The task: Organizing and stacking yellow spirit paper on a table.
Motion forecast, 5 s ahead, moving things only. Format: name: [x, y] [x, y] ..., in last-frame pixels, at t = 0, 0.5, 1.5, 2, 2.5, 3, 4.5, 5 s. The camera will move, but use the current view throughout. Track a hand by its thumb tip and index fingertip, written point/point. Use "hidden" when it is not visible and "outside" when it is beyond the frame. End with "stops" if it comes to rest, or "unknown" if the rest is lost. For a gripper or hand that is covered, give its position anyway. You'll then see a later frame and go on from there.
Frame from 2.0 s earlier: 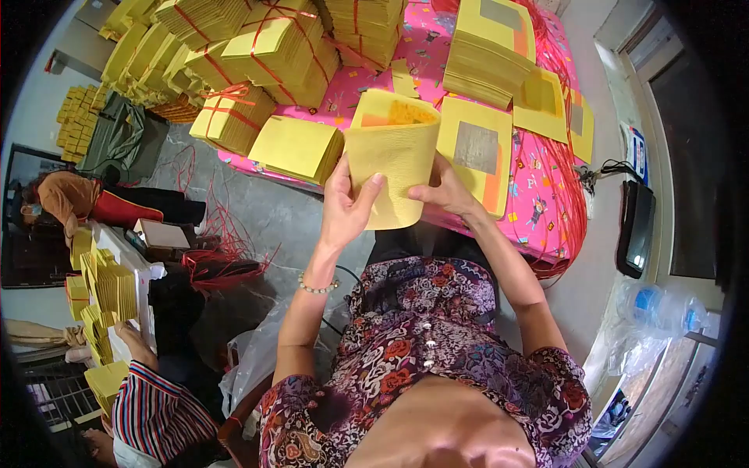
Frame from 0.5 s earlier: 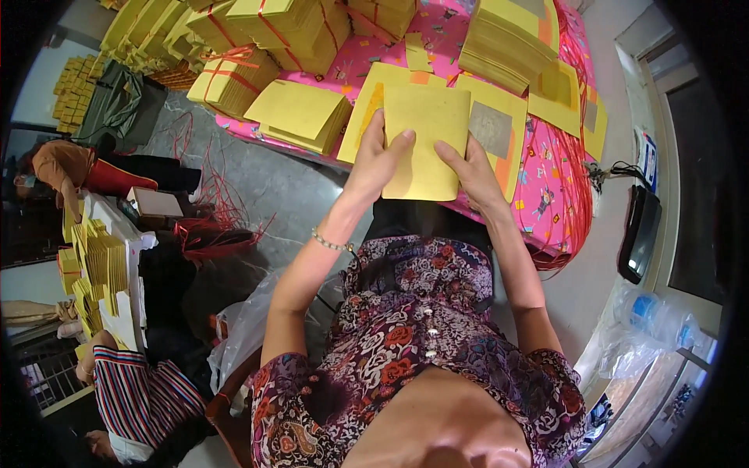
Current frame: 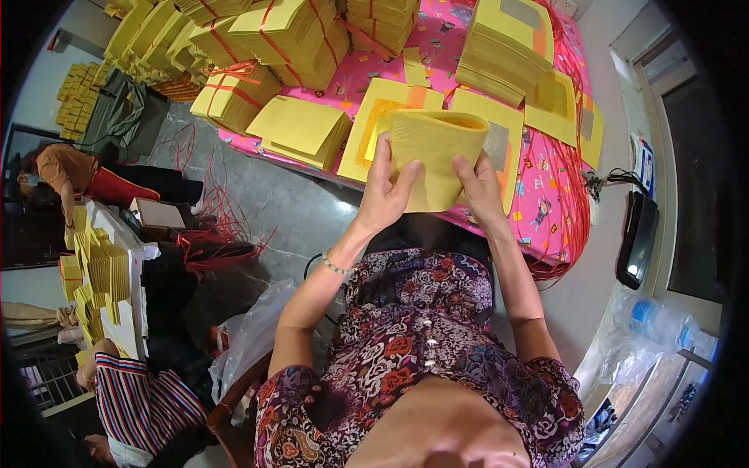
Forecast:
bunch of yellow gold-foil spirit paper: [435, 160] [438, 167] [431, 152] [431, 151] [422, 147] [398, 149] [421, 147] [422, 157]
left hand: [418, 162]/[409, 130] [425, 162]/[417, 130] [422, 135]/[424, 128] [423, 138]/[421, 122] [407, 143]/[401, 121] [389, 146]/[383, 129] [409, 137]/[407, 118] [407, 151]/[399, 121]
right hand: [452, 159]/[446, 139] [456, 152]/[446, 141] [451, 124]/[436, 126] [451, 128]/[442, 123] [444, 140]/[450, 102] [416, 150]/[410, 105] [439, 136]/[431, 128] [448, 149]/[437, 138]

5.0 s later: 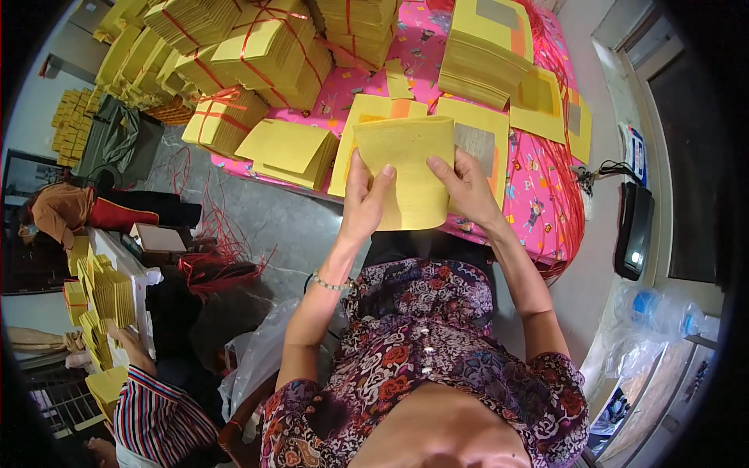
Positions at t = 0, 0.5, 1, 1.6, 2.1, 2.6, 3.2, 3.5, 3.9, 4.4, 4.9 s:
bunch of yellow gold-foil spirit paper: [406, 171] [405, 185] [396, 186] [387, 174] [372, 159] [369, 177] [303, 180] [260, 147] [288, 151] stops
right hand: [431, 161]/[420, 150] [435, 144]/[429, 148] [420, 173]/[414, 171] [412, 184]/[409, 189] [414, 188]/[411, 191] [404, 163]/[403, 171] [360, 137]/[353, 134] [330, 162]/[322, 154] [333, 162]/[328, 154] [345, 131]/[342, 129] [322, 148]/[318, 130]

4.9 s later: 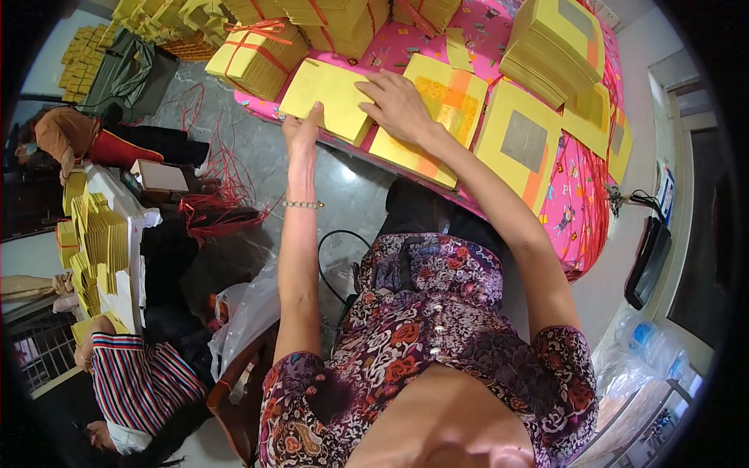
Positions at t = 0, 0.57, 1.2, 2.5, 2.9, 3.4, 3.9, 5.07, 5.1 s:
bunch of yellow gold-foil spirit paper: [438, 115] [438, 115] [438, 115] [438, 115] [438, 115] [436, 125] [438, 119] [475, 141] [475, 141]
left hand: [320, 103]/[311, 95] [327, 106]/[320, 79] [316, 106]/[317, 81] outside outside outside [408, 222]/[405, 189] [450, 151]/[451, 132] [449, 150]/[447, 127]
right hand: [365, 102]/[363, 82] [363, 107]/[361, 87] [442, 171]/[445, 154] [441, 183]/[446, 166] [443, 170]/[448, 168] [446, 166]/[450, 166] [452, 159]/[456, 161] [466, 174]/[466, 124] [467, 173]/[466, 126]

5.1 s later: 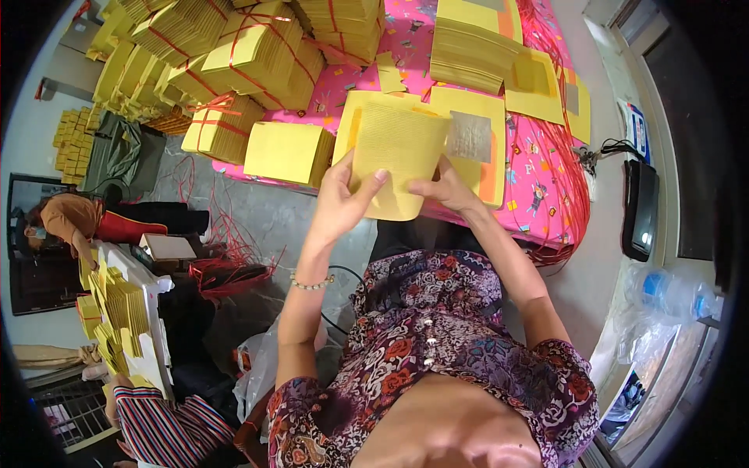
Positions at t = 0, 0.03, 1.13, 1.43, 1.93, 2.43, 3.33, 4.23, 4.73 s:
bunch of yellow gold-foil spirit paper: [400, 156] [401, 156] [408, 163] [410, 163] [417, 172] [415, 170] [412, 162] [416, 177] [406, 185]
left hand: [384, 172]/[384, 154] [384, 171]/[380, 150] [394, 156]/[391, 138] [398, 163]/[389, 134] [405, 171]/[392, 146] [404, 163]/[394, 138] [401, 153]/[395, 132] [401, 174]/[390, 145] [392, 176]/[385, 147]
right hand: [409, 188]/[404, 141] [409, 186]/[404, 143] [421, 160]/[413, 150] [427, 158]/[420, 142] [436, 164]/[429, 145] [434, 154]/[425, 141] [428, 145]/[417, 137] [435, 153]/[426, 142] [435, 135]/[427, 142]

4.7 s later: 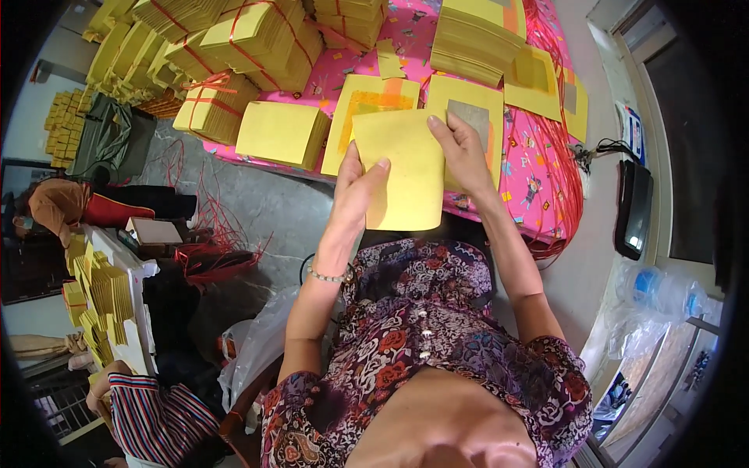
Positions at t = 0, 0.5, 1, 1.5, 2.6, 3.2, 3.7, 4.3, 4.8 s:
bunch of yellow gold-foil spirit paper: [401, 168] [392, 150] [390, 145] [389, 142] [390, 169] [362, 162] [281, 131] stops
left hand: [388, 159]/[381, 129] [374, 141]/[374, 123] [374, 135]/[375, 121] [372, 132]/[375, 121] [371, 159]/[363, 133] [348, 157]/[341, 136] [271, 141]/[264, 132] [268, 139]/[263, 136] [274, 140]/[255, 139]
right hand: [434, 119]/[425, 126] [407, 142]/[406, 154] [406, 148]/[408, 161] [407, 157]/[406, 168] [416, 141]/[415, 155] [401, 178]/[406, 188] [331, 123]/[342, 127] [307, 111]/[316, 104] [310, 114]/[314, 103]

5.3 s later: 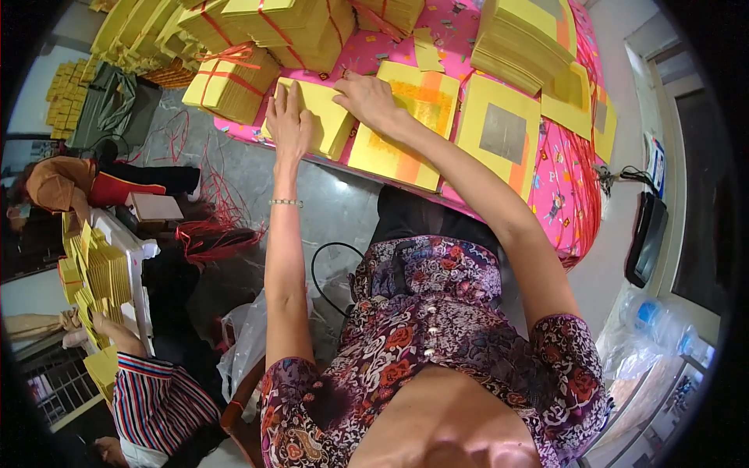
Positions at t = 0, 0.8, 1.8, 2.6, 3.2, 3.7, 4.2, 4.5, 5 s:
bunch of yellow gold-foil spirit paper: [407, 122] [407, 122] [407, 122] [409, 120] [416, 108] [442, 147] [456, 159] [459, 162] [462, 165]
left hand: [313, 108]/[294, 81] [315, 101]/[288, 77] [387, 175]/[389, 164] [386, 174]/[389, 163] [388, 147]/[403, 132] [432, 150]/[440, 138] [449, 158]/[431, 121] [451, 160]/[443, 128] [451, 162]/[447, 130]
right hand: [337, 100]/[339, 89] [423, 184]/[424, 163] [424, 173]/[430, 171] [424, 173]/[430, 172] [435, 155]/[455, 119] [471, 172]/[451, 124] [468, 169]/[456, 140] [467, 168]/[464, 139] [475, 167]/[480, 137]

